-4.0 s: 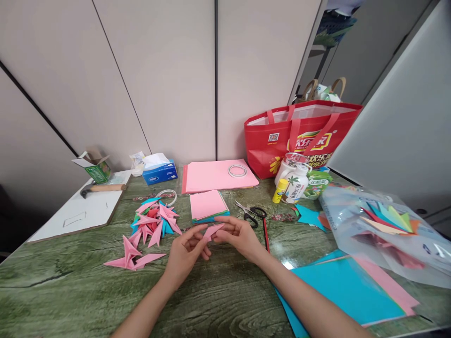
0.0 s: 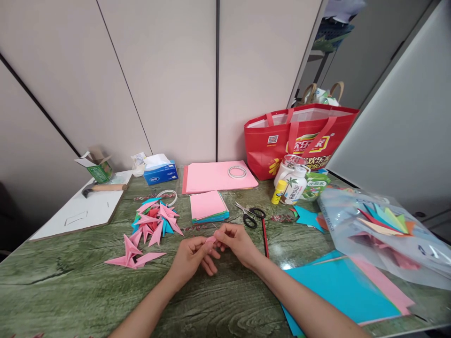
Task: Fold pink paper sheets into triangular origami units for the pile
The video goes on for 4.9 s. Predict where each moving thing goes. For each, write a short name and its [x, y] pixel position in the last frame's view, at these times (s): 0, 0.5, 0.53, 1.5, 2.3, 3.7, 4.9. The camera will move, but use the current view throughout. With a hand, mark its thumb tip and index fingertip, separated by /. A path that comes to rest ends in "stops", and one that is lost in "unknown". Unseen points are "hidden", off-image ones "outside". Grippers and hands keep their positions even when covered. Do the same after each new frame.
square pink paper sheet: [208, 205] [208, 205] [208, 205] [207, 207] [207, 206] [206, 234] [208, 240]
left hand: [215, 242]/[218, 251] [214, 241]/[215, 250] [215, 241]/[215, 250] [204, 231]/[206, 222] [197, 226]/[195, 217] [204, 235]/[200, 221] [200, 232]/[201, 227]
right hand: [215, 233]/[218, 241] [217, 228]/[220, 238] [217, 228]/[221, 239] [219, 232]/[211, 222] [226, 227]/[214, 219] [213, 236]/[210, 229] [214, 237]/[210, 231]

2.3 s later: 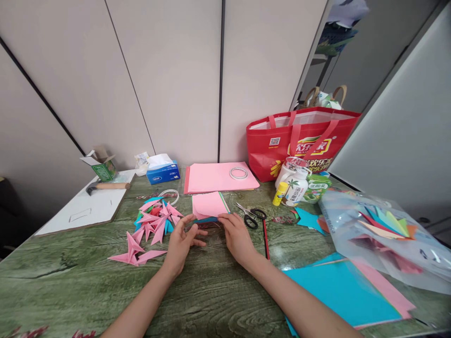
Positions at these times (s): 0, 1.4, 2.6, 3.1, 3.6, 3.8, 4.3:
square pink paper sheet: [209, 206] [207, 233] [209, 238] stops
left hand: [199, 225]/[197, 216] [206, 234]/[201, 220] [201, 231]/[203, 226] stops
right hand: [227, 227]/[215, 219] [215, 235]/[212, 228] stops

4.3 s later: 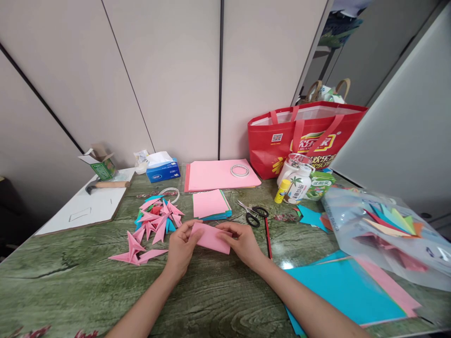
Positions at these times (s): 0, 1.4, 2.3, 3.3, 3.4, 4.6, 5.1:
left hand: [205, 231]/[202, 224] [215, 239]/[216, 238] [213, 236]/[213, 234] [209, 233]/[209, 235] [208, 231]/[209, 235] [209, 238]/[213, 232] [207, 236]/[211, 230]
right hand: [217, 235]/[214, 230] [220, 229]/[220, 235] [220, 229]/[221, 235] [220, 230]/[221, 237] [221, 230]/[222, 236] [218, 249]/[218, 230] [216, 244]/[219, 233]

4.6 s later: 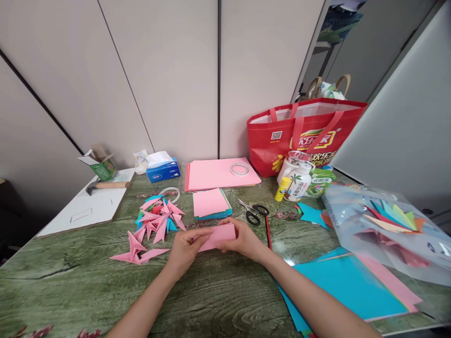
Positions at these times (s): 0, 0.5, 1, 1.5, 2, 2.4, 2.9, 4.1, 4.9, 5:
square pink paper sheet: [216, 237] [215, 234] [211, 228] [211, 228] [215, 233] [213, 231] [213, 239] [219, 226] [213, 232] [213, 231]
left hand: [210, 236]/[214, 231] [208, 235]/[211, 228] [202, 230]/[205, 224] [202, 229]/[203, 221] [206, 233]/[210, 226] [204, 231]/[208, 224] [209, 236]/[208, 219] [215, 235]/[215, 231] [211, 235]/[211, 227] [211, 235]/[211, 226]
right hand: [218, 247]/[219, 229] [217, 243]/[219, 232] [220, 235]/[221, 231] [220, 234]/[220, 228] [216, 244]/[217, 222] [223, 235]/[224, 220] [220, 234]/[220, 221] [223, 227]/[224, 226] [215, 248]/[214, 230] [215, 247]/[214, 229]

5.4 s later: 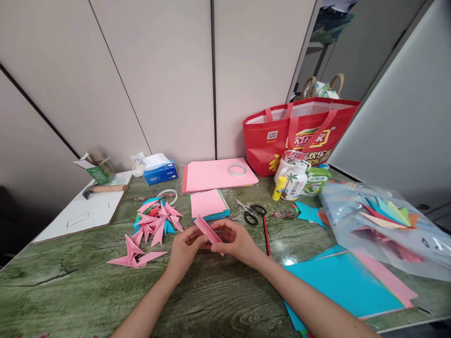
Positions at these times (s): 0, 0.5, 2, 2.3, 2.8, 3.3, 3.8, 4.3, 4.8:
square pink paper sheet: [209, 233] [207, 239] [217, 248] stops
left hand: [209, 236]/[210, 229] [208, 235]/[207, 226] [213, 237]/[214, 234] [212, 238]/[214, 235] [212, 238]/[213, 234] [212, 238]/[213, 234] [216, 243]/[217, 239] stops
right hand: [212, 252]/[211, 230] [213, 236]/[213, 235] [216, 236]/[216, 228] stops

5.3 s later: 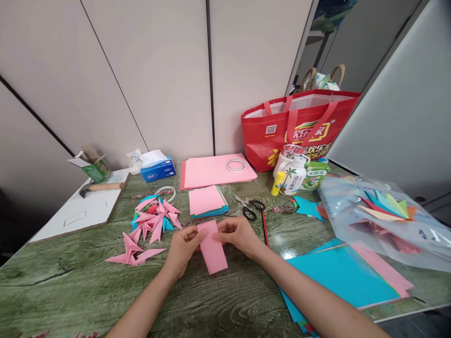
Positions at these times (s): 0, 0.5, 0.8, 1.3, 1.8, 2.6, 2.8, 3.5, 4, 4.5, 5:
square pink paper sheet: [212, 247] [212, 248] [212, 248] [212, 250] [212, 243] [212, 238] [212, 239] [212, 238] [212, 237] [211, 235] [210, 239]
left hand: [208, 231]/[211, 229] [207, 231]/[206, 238] [207, 232]/[201, 242] [202, 228]/[202, 237] [209, 233]/[204, 250] [218, 243]/[221, 244] [218, 243]/[220, 244] [218, 244]/[220, 246] [218, 244]/[219, 246] [211, 234]/[215, 246] [207, 232]/[207, 248]
right hand: [213, 239]/[214, 233] [213, 239]/[214, 235] [213, 240]/[214, 235] [213, 242]/[215, 236] [216, 236]/[216, 231] [217, 232]/[218, 225] [216, 232]/[218, 225] [215, 232]/[218, 225] [215, 230]/[219, 224] [217, 228]/[220, 222] [214, 233]/[217, 225]

